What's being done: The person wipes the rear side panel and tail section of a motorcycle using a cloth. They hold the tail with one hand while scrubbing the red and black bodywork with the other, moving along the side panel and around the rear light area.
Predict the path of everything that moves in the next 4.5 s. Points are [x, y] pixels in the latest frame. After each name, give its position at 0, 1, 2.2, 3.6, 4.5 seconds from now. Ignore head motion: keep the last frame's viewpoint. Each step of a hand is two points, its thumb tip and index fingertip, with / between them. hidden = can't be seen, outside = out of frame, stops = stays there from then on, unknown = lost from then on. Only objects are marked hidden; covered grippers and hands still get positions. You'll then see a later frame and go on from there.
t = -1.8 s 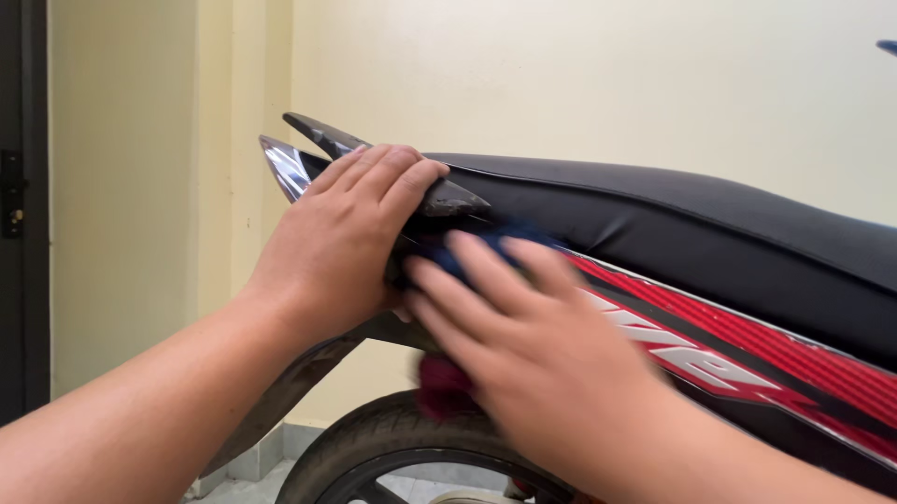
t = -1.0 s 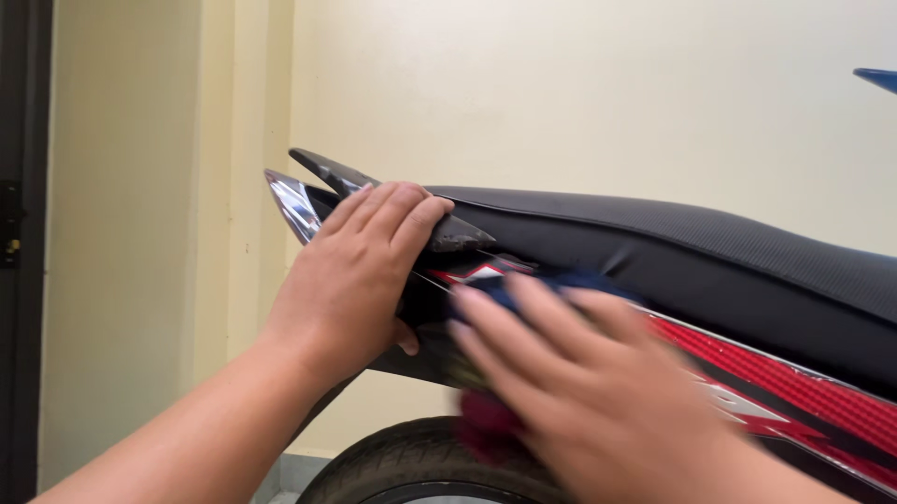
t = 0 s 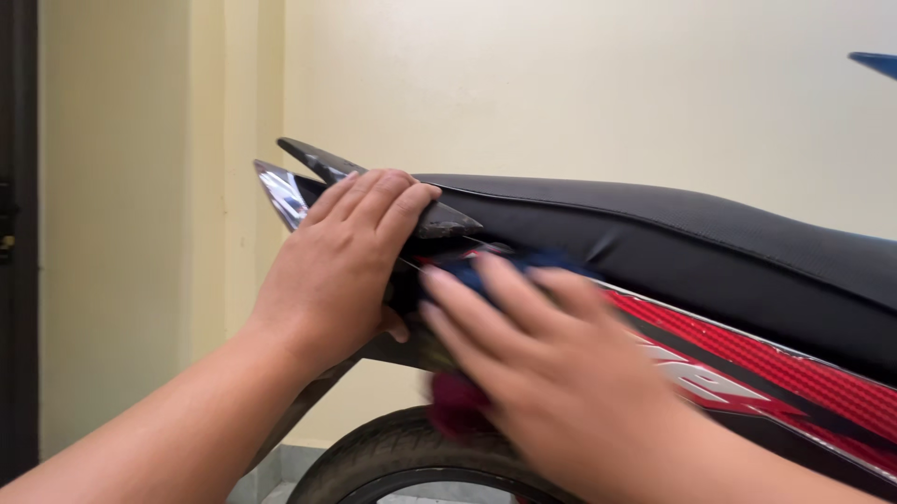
multicolored knitted cloth: [498, 325] [490, 334] [511, 347] [477, 357] [532, 358]
right hand: [486, 382]/[431, 311] [486, 409]/[418, 336] [509, 409]/[443, 328] [471, 426]/[422, 375] [524, 400]/[465, 354]

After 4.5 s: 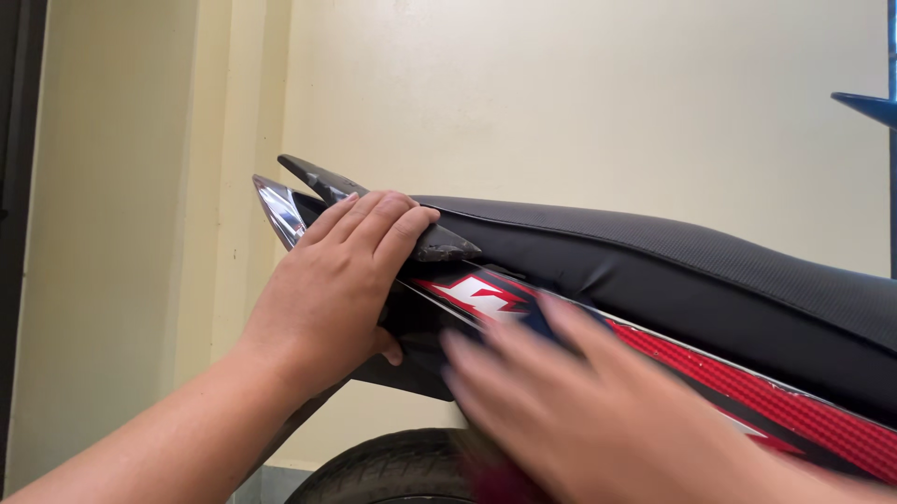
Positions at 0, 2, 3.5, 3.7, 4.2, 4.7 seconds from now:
multicolored knitted cloth: [526, 392] [530, 378] [368, 413] [292, 395] [270, 421] [225, 418]
left hand: [386, 362]/[428, 218] outside/[351, 465] [330, 322]/[391, 206] [328, 317]/[387, 212] [328, 323]/[384, 211] [335, 319]/[387, 204]
right hand: [516, 436]/[457, 385] [540, 431]/[466, 356] [369, 445]/[358, 417] [298, 390]/[292, 358] [266, 429]/[270, 377] [236, 422]/[242, 415]

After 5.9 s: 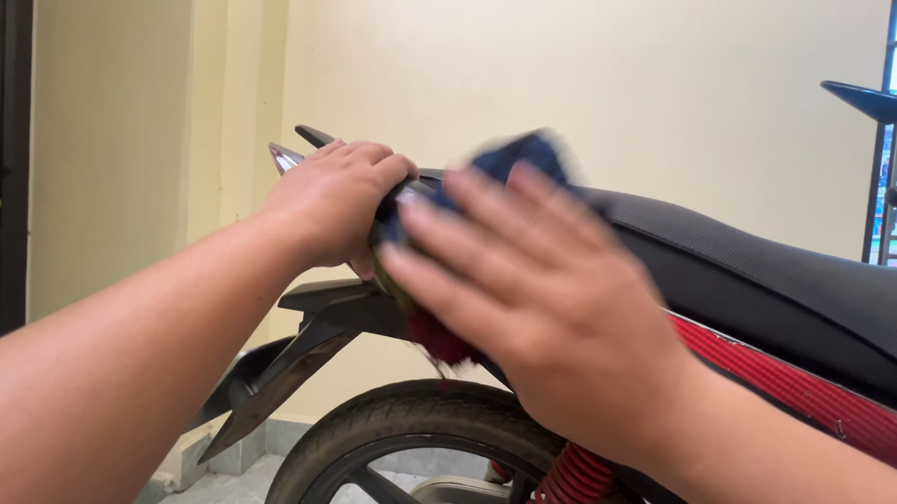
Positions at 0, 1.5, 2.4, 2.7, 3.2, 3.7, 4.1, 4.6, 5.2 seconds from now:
multicolored knitted cloth: [469, 245] [437, 270] [447, 284] [541, 337] [564, 344] [570, 355] [502, 315] [509, 320] [535, 367]
left hand: [364, 276]/[408, 181] [373, 270]/[424, 165] [368, 273]/[422, 160] [364, 272]/[421, 160] [362, 271]/[419, 160] [359, 275]/[418, 167] [363, 273]/[418, 164] [364, 275]/[419, 169] [371, 277]/[428, 170]
right hand: [471, 300]/[391, 255] [431, 305]/[392, 243] [445, 326]/[398, 266] [542, 381]/[504, 303] [565, 371]/[524, 307] [563, 388]/[519, 324] [521, 382]/[455, 292] [519, 379]/[461, 297] [573, 379]/[477, 357]

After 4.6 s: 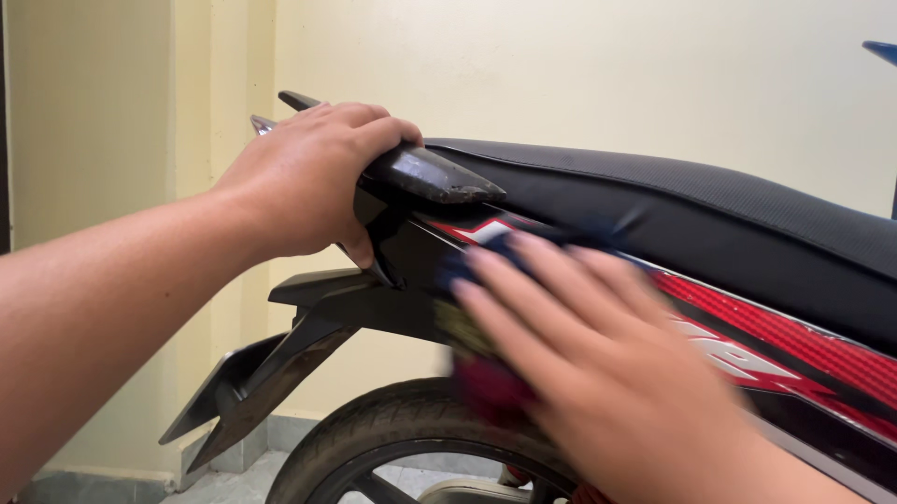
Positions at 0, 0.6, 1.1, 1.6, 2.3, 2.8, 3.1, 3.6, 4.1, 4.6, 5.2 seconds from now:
multicolored knitted cloth: [521, 315] [559, 375] [603, 287] [502, 287] [607, 341] [614, 346] [481, 285] [472, 286] [458, 286] [475, 297] [555, 354]
left hand: [353, 265]/[413, 143] [362, 267]/[423, 144] [365, 264]/[429, 139] [362, 270]/[425, 140] [359, 257]/[426, 129] [357, 256]/[424, 123] [357, 252]/[422, 121] [356, 250]/[419, 125] [350, 252]/[415, 123] [351, 257]/[414, 132] [346, 257]/[410, 136]
right hand: [534, 383]/[464, 290] [610, 392]/[486, 362] [674, 301]/[614, 284] [501, 329]/[452, 284] [627, 384]/[554, 313] [637, 390]/[567, 308] [506, 349]/[429, 272] [493, 338]/[422, 271] [489, 336]/[409, 273] [499, 354]/[426, 282] [589, 403]/[516, 319]

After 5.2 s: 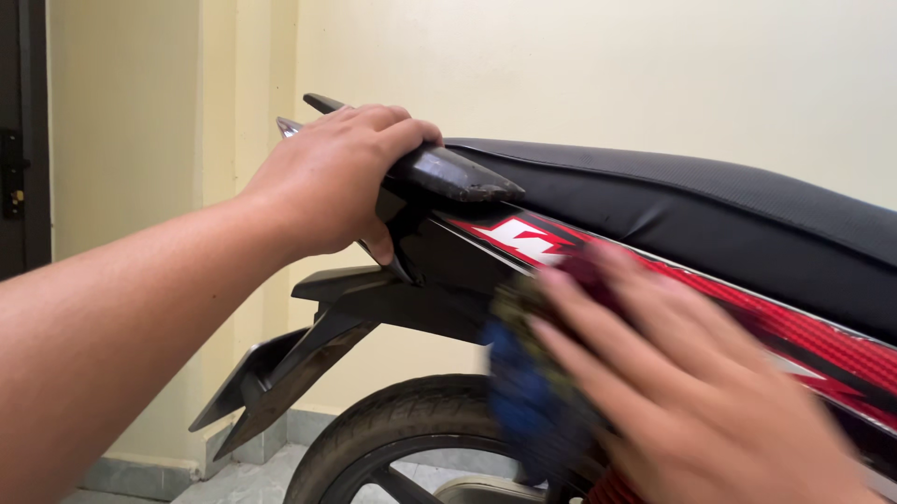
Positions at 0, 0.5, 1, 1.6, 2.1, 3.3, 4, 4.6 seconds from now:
multicolored knitted cloth: [575, 357] [577, 356] [583, 373] [606, 374] [615, 370] [530, 301] [501, 295] [616, 357]
left hand: [370, 260]/[433, 143] [369, 261]/[436, 143] [374, 265]/[434, 142] [378, 258]/[441, 138] [388, 260]/[448, 138] [390, 257]/[454, 136] [380, 262]/[446, 139] [380, 261]/[447, 141]
right hand: [607, 405]/[536, 322] [601, 405]/[544, 319] [608, 413]/[539, 337] [608, 429]/[563, 319] [628, 431]/[575, 321] [536, 356]/[480, 273] [518, 357]/[463, 272] [637, 401]/[590, 316]

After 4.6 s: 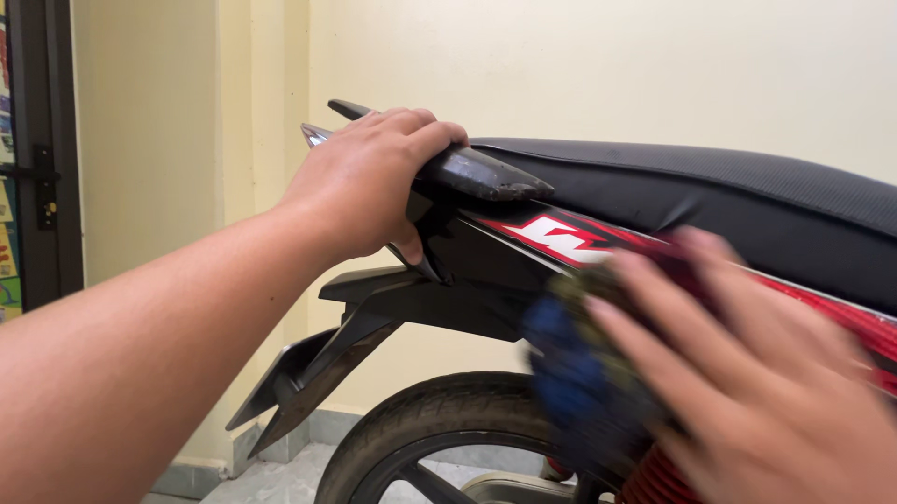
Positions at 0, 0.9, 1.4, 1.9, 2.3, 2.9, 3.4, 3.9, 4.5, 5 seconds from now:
multicolored knitted cloth: [624, 343] [535, 287] [519, 292] [518, 286] [519, 261] [549, 275] [553, 284] [562, 288] [645, 353] [599, 326]
right hand: [644, 385]/[597, 306] [551, 346]/[504, 266] [541, 344]/[483, 275] [547, 344]/[477, 270] [526, 315]/[484, 243] [572, 330]/[523, 257] [587, 351]/[526, 261] [572, 346]/[533, 262] [655, 408]/[611, 306] [624, 404]/[572, 297]

